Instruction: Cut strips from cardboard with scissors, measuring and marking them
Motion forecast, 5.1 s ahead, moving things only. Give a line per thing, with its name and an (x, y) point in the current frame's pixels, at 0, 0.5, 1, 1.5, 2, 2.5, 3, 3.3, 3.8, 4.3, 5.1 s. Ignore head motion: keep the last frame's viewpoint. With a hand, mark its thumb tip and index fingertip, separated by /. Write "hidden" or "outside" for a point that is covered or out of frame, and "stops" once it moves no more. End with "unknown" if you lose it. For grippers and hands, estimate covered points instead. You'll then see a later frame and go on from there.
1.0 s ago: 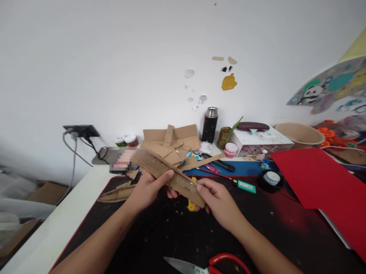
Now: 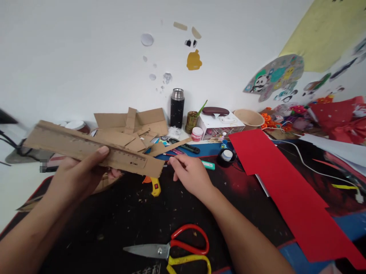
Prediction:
long brown cardboard strip: (98, 152) (95, 151) (100, 151) (100, 151) (100, 152) (101, 152) (101, 151) (102, 151) (102, 151) (103, 152) (106, 153)
left hand: (116, 151)/(110, 149) (113, 149)/(106, 145) (113, 148)/(114, 149) (115, 149)/(114, 151) (114, 149)/(114, 150) (114, 149)/(116, 150) (115, 150)/(115, 150) (115, 150)/(116, 151) (115, 150)/(116, 153) (118, 151)/(117, 151) (121, 151)/(120, 156)
right hand: (170, 159)/(170, 171) (174, 171)/(172, 173) (174, 172)/(171, 173) (174, 172)/(173, 175) (174, 171)/(173, 173) (174, 170)/(174, 169) (173, 172)/(173, 169) stops

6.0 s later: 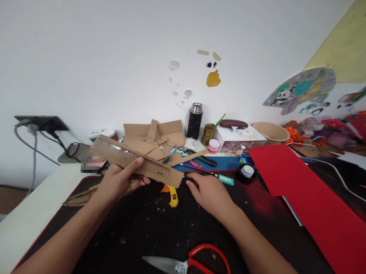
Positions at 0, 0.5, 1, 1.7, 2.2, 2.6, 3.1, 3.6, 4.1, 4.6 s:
long brown cardboard strip: (138, 162) (141, 164) (150, 170) (154, 174) (153, 173) (150, 168) (151, 171) (149, 170) (144, 166) (143, 167)
clear plastic ruler: (134, 159) (137, 160) (147, 166) (150, 170) (150, 170) (145, 166) (147, 167) (145, 167) (142, 164) (141, 164)
left hand: (146, 159)/(145, 162) (150, 161)/(151, 167) (158, 166)/(157, 176) (160, 169)/(160, 179) (159, 167)/(159, 178) (153, 162)/(152, 166) (162, 168)/(159, 172) (161, 167)/(157, 170) (159, 166)/(156, 176) (161, 167)/(157, 174)
right hand: (189, 182)/(187, 177) (188, 177)/(185, 182) (186, 169)/(180, 179) (174, 185)/(176, 189) (177, 180)/(177, 186) (195, 161)/(189, 175) (184, 170)/(179, 184) (182, 172)/(180, 184) (179, 178)/(175, 181) (178, 180)/(176, 183)

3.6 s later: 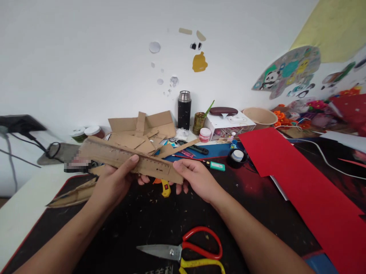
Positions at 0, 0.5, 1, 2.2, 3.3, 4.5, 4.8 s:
long brown cardboard strip: (134, 162) (129, 159) (127, 160) (129, 159) (128, 160) (144, 166) (146, 163)
clear plastic ruler: (129, 159) (126, 157) (125, 157) (127, 157) (126, 158) (141, 163) (143, 160)
left hand: (146, 158)/(144, 162) (144, 157)/(143, 169) (146, 158)/(144, 166) (145, 159)/(143, 164) (143, 159)/(142, 165) (147, 160)/(150, 160) (127, 146)/(139, 151)
right hand: (170, 162)/(169, 174) (168, 169)/(165, 172) (168, 170)/(166, 174) (168, 172)/(168, 178) (167, 173)/(167, 179) (163, 172)/(169, 180) (166, 169)/(172, 176)

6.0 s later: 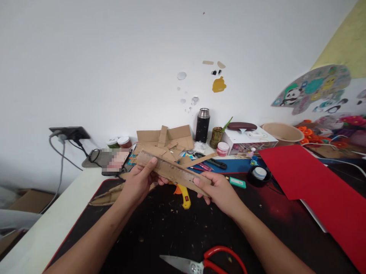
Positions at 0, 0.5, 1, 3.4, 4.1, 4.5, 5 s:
long brown cardboard strip: (172, 173) (170, 170) (166, 169) (160, 167) stops
clear plastic ruler: (171, 169) (168, 168) (164, 166) (159, 164) stops
left hand: (160, 158)/(162, 165) (159, 158)/(159, 160) (154, 155)/(152, 159) (153, 156)/(151, 156) (152, 155)/(149, 157) (153, 155)/(151, 159) (155, 156)/(149, 151)
right hand: (191, 178)/(194, 185) (193, 176)/(193, 182) (194, 176)/(192, 181) (193, 183)/(185, 183) (193, 183)/(188, 186) (193, 184)/(187, 186) (193, 184)/(186, 184)

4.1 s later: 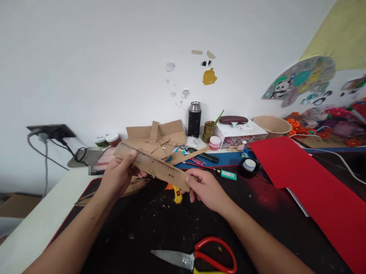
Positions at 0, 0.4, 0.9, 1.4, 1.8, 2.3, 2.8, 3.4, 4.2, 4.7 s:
left hand: (140, 152)/(138, 153) (141, 152)/(140, 156) (143, 152)/(138, 147) (140, 152)/(137, 147) (141, 153)/(136, 150) (145, 155)/(144, 154) (147, 155)/(145, 154) (149, 156)/(143, 153) (149, 156)/(148, 159) (156, 159)/(148, 159)
right hand: (185, 178)/(179, 182) (184, 178)/(179, 181) (185, 179)/(178, 179) (182, 180)/(178, 182) (180, 180)/(180, 185) (177, 179)/(179, 185) (176, 181)/(179, 187) (178, 179)/(180, 182) (181, 172)/(181, 179) (179, 175)/(180, 171)

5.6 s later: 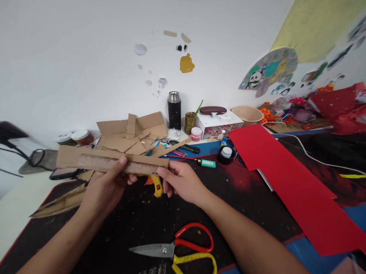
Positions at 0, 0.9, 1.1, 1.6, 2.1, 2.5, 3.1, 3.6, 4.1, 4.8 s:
long brown cardboard strip: (115, 161) (111, 162) (109, 163) (111, 164) (112, 164) (112, 163) (113, 164) (114, 164) (128, 156) (128, 156)
clear plastic ruler: (122, 164) (120, 164) (121, 166) (123, 166) (124, 165) (124, 165) (124, 165) (126, 166) (137, 157) (138, 158)
left hand: (133, 158)/(129, 161) (137, 163)/(133, 162) (141, 163)/(135, 162) (141, 164)/(135, 164) (141, 163)/(134, 162) (142, 164)/(135, 162) (141, 163)/(136, 162) (141, 164)/(136, 163) (119, 152)/(123, 155) (118, 152)/(121, 154)
right hand: (155, 170)/(159, 178) (157, 162)/(161, 176) (155, 167)/(161, 176) (157, 167)/(162, 177) (157, 167)/(162, 176) (156, 168)/(161, 177) (156, 168)/(161, 176) (156, 165)/(163, 177) (164, 157)/(171, 169) (164, 157)/(171, 169)

